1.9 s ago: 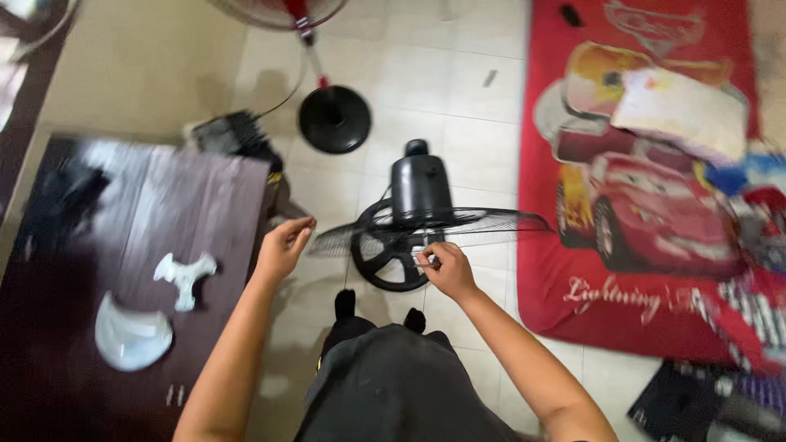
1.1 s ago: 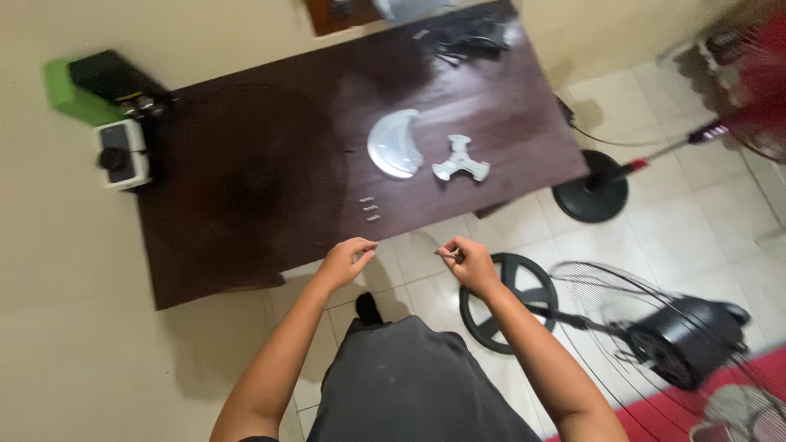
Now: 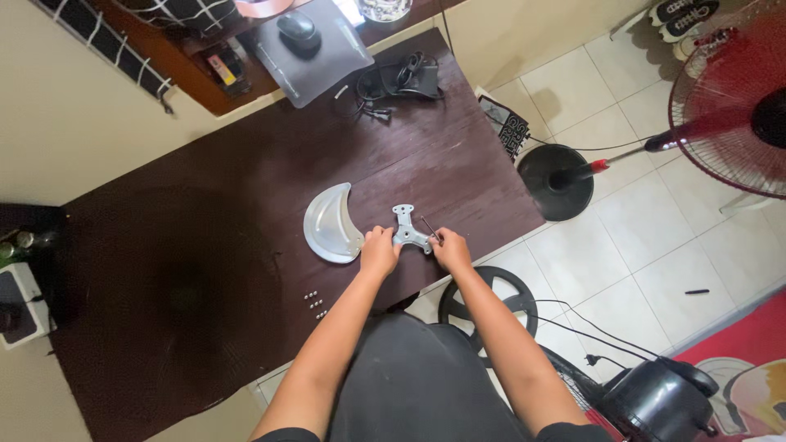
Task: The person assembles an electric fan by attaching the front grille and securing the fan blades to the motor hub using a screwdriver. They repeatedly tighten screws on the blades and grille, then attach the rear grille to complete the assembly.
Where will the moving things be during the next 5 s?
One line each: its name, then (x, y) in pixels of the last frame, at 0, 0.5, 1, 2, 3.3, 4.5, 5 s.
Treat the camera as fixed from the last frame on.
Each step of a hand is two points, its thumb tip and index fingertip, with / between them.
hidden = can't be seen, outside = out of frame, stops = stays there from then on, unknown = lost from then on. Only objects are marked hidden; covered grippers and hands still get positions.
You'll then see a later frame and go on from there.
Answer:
three-armed metal blade hub: (409, 232) (390, 272) (417, 382) outside (546, 408) (557, 408) (557, 403)
yellow and black screwdriver: (434, 232) (426, 292) (435, 416) outside outside (583, 441) (583, 439)
left hand: (400, 245)/(392, 229) (370, 271)/(368, 262) (401, 366)/(409, 365) (558, 388)/(547, 380) (544, 380)/(545, 377) (547, 416)/(582, 404) (551, 411)/(574, 398)
right hand: (431, 239)/(436, 237) (417, 289)/(412, 281) (421, 407)/(437, 394) outside outside (563, 423)/(562, 419) (562, 420)/(562, 418)

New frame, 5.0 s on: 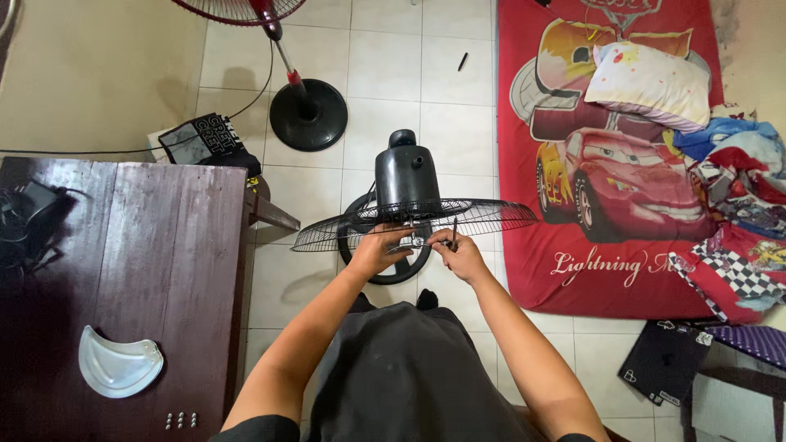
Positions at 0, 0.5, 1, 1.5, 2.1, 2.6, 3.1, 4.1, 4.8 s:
right hand: (432, 246)/(431, 244) (434, 242)/(432, 242) (434, 243)/(433, 239) (436, 244)/(435, 241) (435, 241)/(433, 239) (431, 236)/(430, 234) (446, 250)/(453, 231) (453, 237)/(456, 222) (447, 231)/(454, 221)

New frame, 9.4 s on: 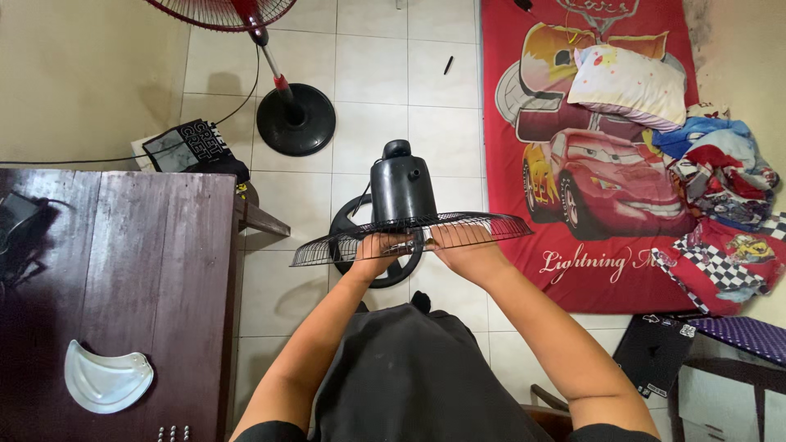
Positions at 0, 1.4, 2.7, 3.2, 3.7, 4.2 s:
three-armed metal blade hub: (399, 247) (398, 246) (393, 252) (396, 258) (396, 268) hidden
yellow and black screwdriver: (431, 243) (433, 242) (429, 251) (431, 253) (384, 315) (268, 395)
left hand: (410, 254)/(411, 237) (407, 252)/(409, 235) (407, 256)/(410, 243) (403, 257)/(401, 240) (358, 314)/(355, 308) (266, 424)/(273, 421)
right hand: (431, 250)/(437, 232) (435, 243)/(447, 239) (430, 255)/(437, 245) (434, 260)/(434, 248) (397, 322)/(385, 310) (286, 392)/(271, 389)

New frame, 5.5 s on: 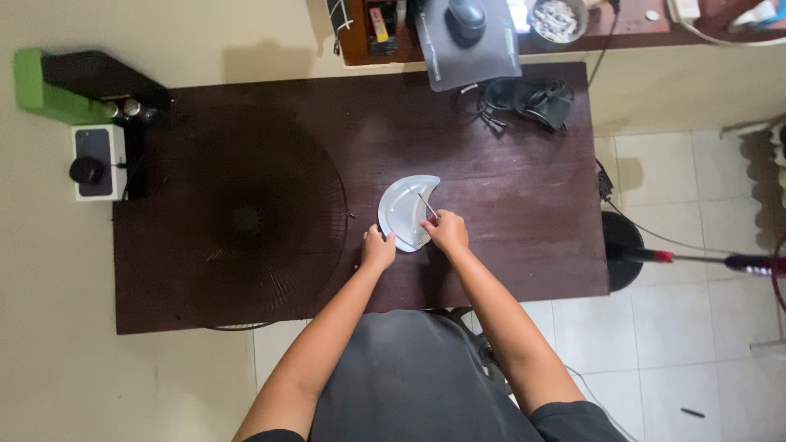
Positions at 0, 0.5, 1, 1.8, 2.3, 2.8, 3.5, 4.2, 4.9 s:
yellow and black screwdriver: (431, 211) (429, 204) (437, 201) (449, 213) (414, 235) (394, 230) (442, 341) outside outside
crescent-shaped metal fan blade: (404, 212) (406, 209) (407, 208) (412, 203) (361, 198) (333, 212) (424, 269) outside outside
left hand: (394, 231)/(374, 222) (391, 230)/(384, 225) (390, 228)/(385, 233) (400, 231)/(376, 225) (352, 225)/(360, 229) (333, 248)/(335, 245) (398, 295)/(405, 291) outside outside
right hand: (422, 222)/(432, 223) (417, 221)/(431, 222) (422, 219)/(431, 219) (432, 217)/(437, 220) (397, 237)/(399, 233) (391, 238)/(395, 234) (413, 329)/(416, 325) outside outside

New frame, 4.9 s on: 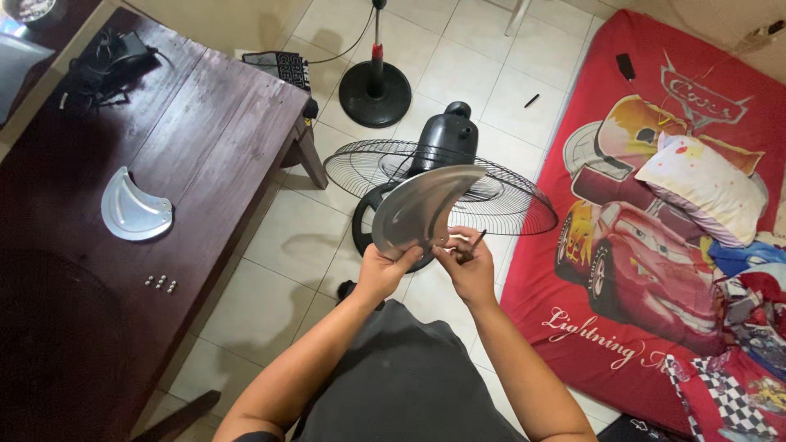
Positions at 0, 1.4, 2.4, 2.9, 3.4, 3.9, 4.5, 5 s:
three-armed metal blade hub: hidden (415, 184) (402, 169) (402, 169) (402, 169) (402, 169) hidden hidden
yellow and black screwdriver: (472, 247) (433, 191) (390, 215) (389, 220) (412, 230) (427, 238) (433, 235) (435, 237)
crescent-shaped metal fan blade: (418, 210) (374, 172) (352, 137) (356, 146) (396, 179) (429, 208) (440, 207) (439, 215)
left hand: (419, 251)/(422, 243) (381, 205)/(382, 200) (370, 180)/(373, 173) (367, 183)/(369, 178) (385, 205)/(381, 203) (396, 207)/(411, 193) (408, 204)/(417, 191) (408, 205)/(418, 198)
right hand: (439, 253)/(448, 236) (422, 187)/(427, 183) (387, 221)/(386, 201) (388, 227)/(386, 205) (408, 237)/(417, 223) (425, 239)/(430, 233) (429, 234)/(435, 229) (430, 233)/(435, 230)

